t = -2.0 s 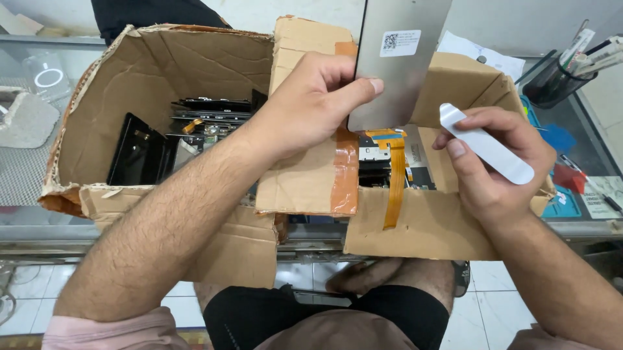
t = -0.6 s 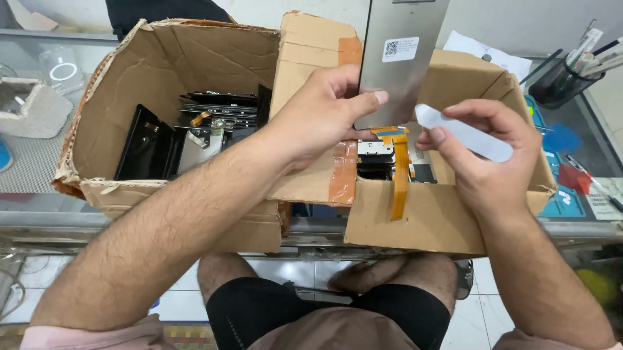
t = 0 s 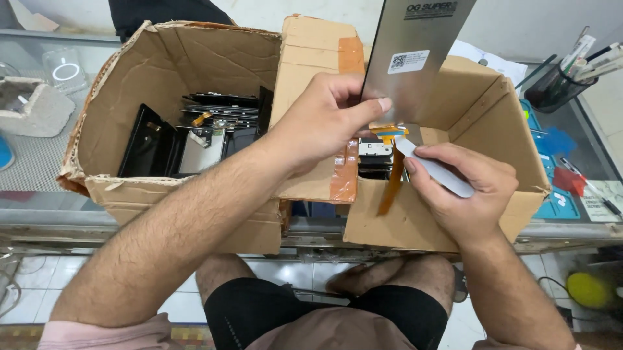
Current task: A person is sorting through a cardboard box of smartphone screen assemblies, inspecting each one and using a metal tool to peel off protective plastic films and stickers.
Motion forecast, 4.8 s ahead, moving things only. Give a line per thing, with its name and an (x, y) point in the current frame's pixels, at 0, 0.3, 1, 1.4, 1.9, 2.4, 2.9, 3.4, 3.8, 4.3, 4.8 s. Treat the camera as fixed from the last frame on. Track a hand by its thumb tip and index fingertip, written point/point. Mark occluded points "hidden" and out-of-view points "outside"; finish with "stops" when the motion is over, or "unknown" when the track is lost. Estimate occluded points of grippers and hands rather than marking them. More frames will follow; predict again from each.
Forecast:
smartphone screen assembly with orange flex cable: (413, 49) (414, 44) (383, 77) (393, 83) (388, 79) (391, 85) (453, 97) (459, 114) (458, 128) (462, 119) (460, 123)
flat metal pry tool: (435, 168) (439, 176) (424, 188) (417, 193) (413, 193) (407, 194) (409, 191) (419, 193) (434, 187) (418, 194) (433, 197)
small blue protective film strip: (390, 133) (390, 129) (376, 150) (382, 152) (381, 153) (381, 152) (386, 153) (390, 154) stops
left hand: (390, 104)/(391, 111) (388, 103)/(393, 117) (362, 127)/(366, 119) (369, 132)/(372, 129) (367, 131)/(369, 135) (370, 145)/(369, 115) (377, 146)/(378, 131) (378, 153)/(381, 136) (380, 155)/(386, 140) stops
right hand: (409, 158)/(421, 153) (417, 166)/(426, 160) (396, 178)/(409, 169) (392, 182)/(401, 174) (388, 181)/(397, 174) (386, 181)/(394, 177) (388, 179)/(398, 174) (395, 181)/(401, 174) (417, 174)/(408, 176) (398, 187)/(400, 175) (412, 192)/(414, 180)

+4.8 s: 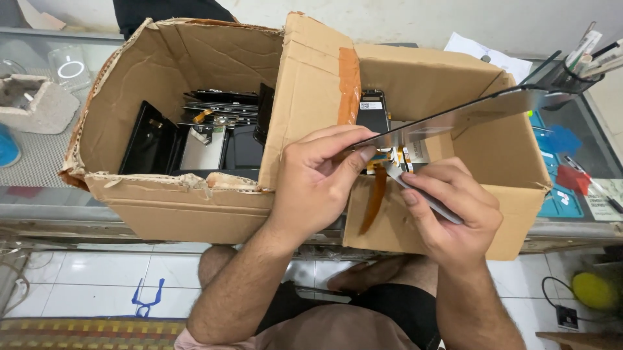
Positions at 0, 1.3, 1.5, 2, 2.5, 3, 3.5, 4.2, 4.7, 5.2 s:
smartphone screen assembly with orange flex cable: (450, 119) (455, 109) (454, 103) (455, 102) (451, 102) (447, 90) (438, 92) (429, 86) (426, 86) (425, 79)
flat metal pry tool: (424, 193) (409, 191) (408, 192) (401, 191) (393, 193) (514, 184) (549, 161) (573, 145) (577, 144) hidden
small blue protective film strip: (384, 151) (380, 164) (380, 166) (382, 159) (381, 159) (482, 158) (608, 145) (567, 140) hidden hidden
left hand: (371, 151)/(377, 136) (370, 151)/(372, 135) (373, 151)/(377, 141) (371, 152)/(373, 136) (370, 150)/(372, 136) (368, 147)/(369, 131) (366, 146)/(374, 142) (363, 144)/(368, 147) (362, 145)/(365, 136) (361, 143)/(366, 141)
right hand: (403, 189)/(406, 177) (393, 182)/(392, 170) (388, 184)/(389, 171) (385, 190)/(387, 171) (373, 195)/(384, 176) (504, 171)/(499, 165) (622, 156)/(618, 146) (567, 144)/(575, 138) (561, 135)/(586, 145) (560, 134)/(578, 147)

